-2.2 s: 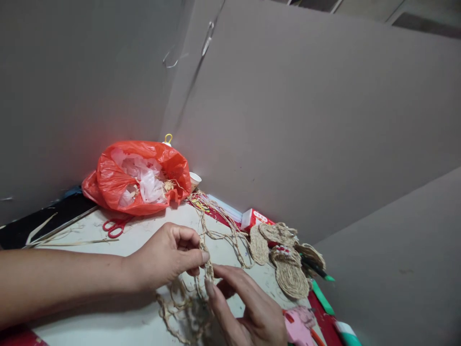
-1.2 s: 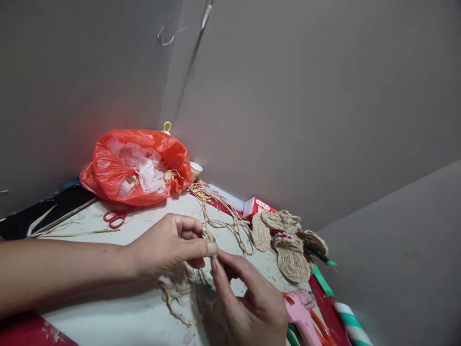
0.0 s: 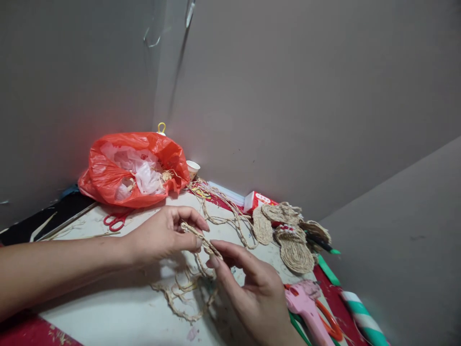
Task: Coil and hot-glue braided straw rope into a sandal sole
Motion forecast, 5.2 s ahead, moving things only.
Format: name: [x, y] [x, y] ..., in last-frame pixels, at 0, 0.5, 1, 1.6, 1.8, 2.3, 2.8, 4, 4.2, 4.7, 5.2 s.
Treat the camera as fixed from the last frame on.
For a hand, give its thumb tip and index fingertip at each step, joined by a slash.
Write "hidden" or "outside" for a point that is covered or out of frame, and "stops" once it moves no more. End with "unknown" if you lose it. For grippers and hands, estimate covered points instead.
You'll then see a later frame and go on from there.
braided straw rope: [202, 239] [204, 241] [210, 238] [221, 232] [217, 234] [206, 240] [206, 259] [204, 269] [203, 265] [203, 264] [209, 255]
left hand: [205, 246]/[206, 233] [204, 240]/[203, 233] [212, 238]/[216, 228] [201, 213]/[190, 240] [211, 236]/[204, 233] [211, 238]/[205, 243] [217, 260]/[207, 261] [217, 250]/[209, 267] [215, 246]/[208, 260] [215, 250]/[210, 252] [208, 264]/[211, 259]
right hand: [216, 258]/[211, 248] [216, 261]/[209, 245] [220, 255]/[215, 254] [230, 238]/[218, 248] [224, 239]/[213, 250] [214, 245]/[199, 251] [239, 238]/[235, 224] [219, 258]/[220, 255] [222, 250]/[221, 233] [222, 254]/[221, 251] [230, 249]/[230, 247]

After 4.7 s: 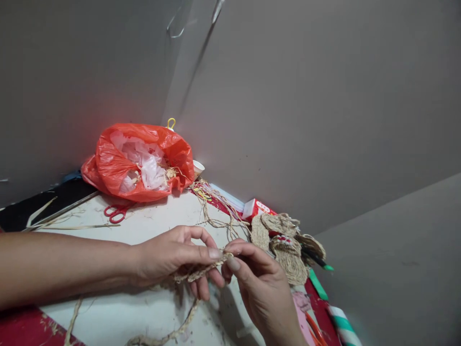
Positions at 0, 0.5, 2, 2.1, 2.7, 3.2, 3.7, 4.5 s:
braided straw rope: [209, 267] [214, 258] [222, 263] [222, 263] [272, 239] [343, 257] [314, 269] [283, 253]
left hand: [225, 254]/[216, 255] [213, 267]/[216, 263] [218, 279]/[228, 263] [216, 274]/[229, 267] [211, 257]/[214, 254] [229, 205]/[198, 220] [267, 222]/[235, 230] [281, 269]/[261, 269]
right hand: [228, 259]/[227, 255] [237, 254]/[236, 253] [237, 263]/[233, 256] [236, 264]/[232, 257] [319, 239]/[306, 233] outside/[431, 255] [405, 284]/[335, 259] [303, 260]/[281, 249]

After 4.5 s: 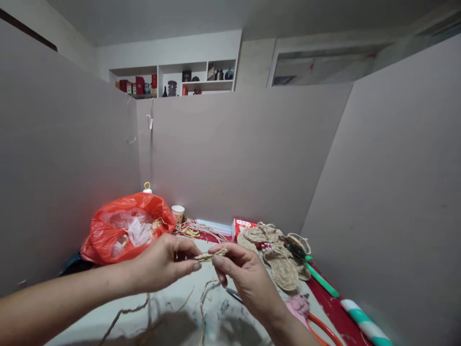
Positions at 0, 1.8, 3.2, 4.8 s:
braided straw rope: [207, 257] [217, 243] [194, 275] [202, 285]
left hand: [205, 267]/[200, 273] [188, 239]/[183, 250] [192, 267]/[189, 276] [192, 282]/[197, 271]
right hand: [214, 256]/[210, 255] [231, 240]/[232, 236] [196, 290]/[197, 294] [211, 290]/[210, 293]

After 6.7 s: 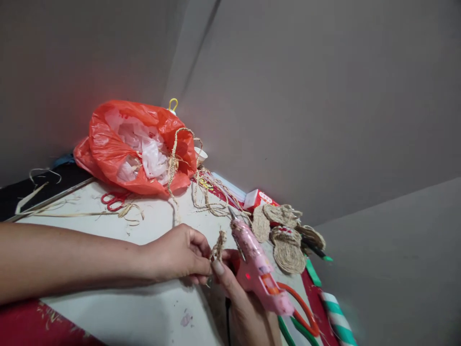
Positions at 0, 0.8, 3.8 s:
braided straw rope: [218, 250] [227, 263] [210, 227]
left hand: [221, 276]/[209, 266] [225, 258]/[227, 264] [211, 230]/[216, 227]

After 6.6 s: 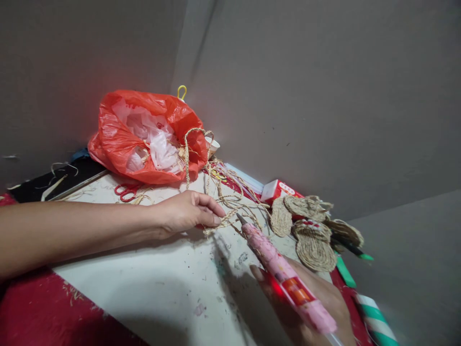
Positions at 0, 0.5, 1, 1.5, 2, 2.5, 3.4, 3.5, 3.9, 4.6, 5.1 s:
braided straw rope: [223, 221] [224, 221] [228, 216] [238, 225] [246, 243] [239, 249] [237, 254] [236, 254] [236, 255] [238, 249] [241, 246]
pink hot glue gun: hidden hidden [282, 241] [277, 258] stops
left hand: [223, 224]/[226, 218] [222, 226]/[225, 220] [228, 218]/[229, 214] [239, 233]/[234, 225] [248, 253]/[238, 241] [247, 254]/[235, 244] [245, 259]/[235, 248] [244, 259]/[232, 245] [243, 258]/[228, 234] [245, 260]/[236, 236] [250, 258]/[244, 249]

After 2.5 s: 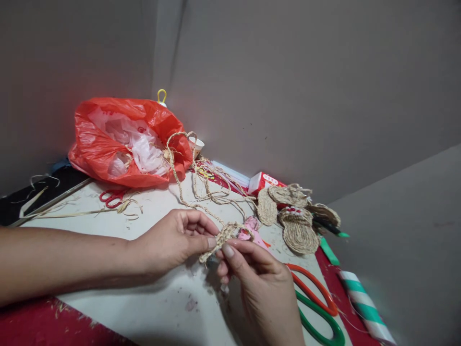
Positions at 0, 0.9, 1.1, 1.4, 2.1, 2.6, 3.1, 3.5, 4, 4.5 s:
braided straw rope: [219, 241] [217, 246] [217, 246] [217, 247] [219, 241] [221, 238] [221, 239] [221, 240] [222, 243] [214, 255]
left hand: [224, 245]/[215, 237] [223, 249]/[215, 241] [223, 250]/[214, 238] [222, 249]/[209, 229] [224, 251]/[216, 229] [227, 247]/[222, 240] [223, 245]/[226, 240] [221, 245]/[224, 238] [223, 247]/[219, 242] [209, 251]/[229, 253]
right hand: [222, 246]/[222, 246] [222, 246]/[222, 244] [223, 247]/[222, 247] [222, 248]/[222, 247] [220, 254]/[223, 247] [218, 252]/[221, 255] [220, 253]/[220, 256] [221, 256]/[216, 256] [223, 254]/[222, 253] [221, 257]/[215, 261]

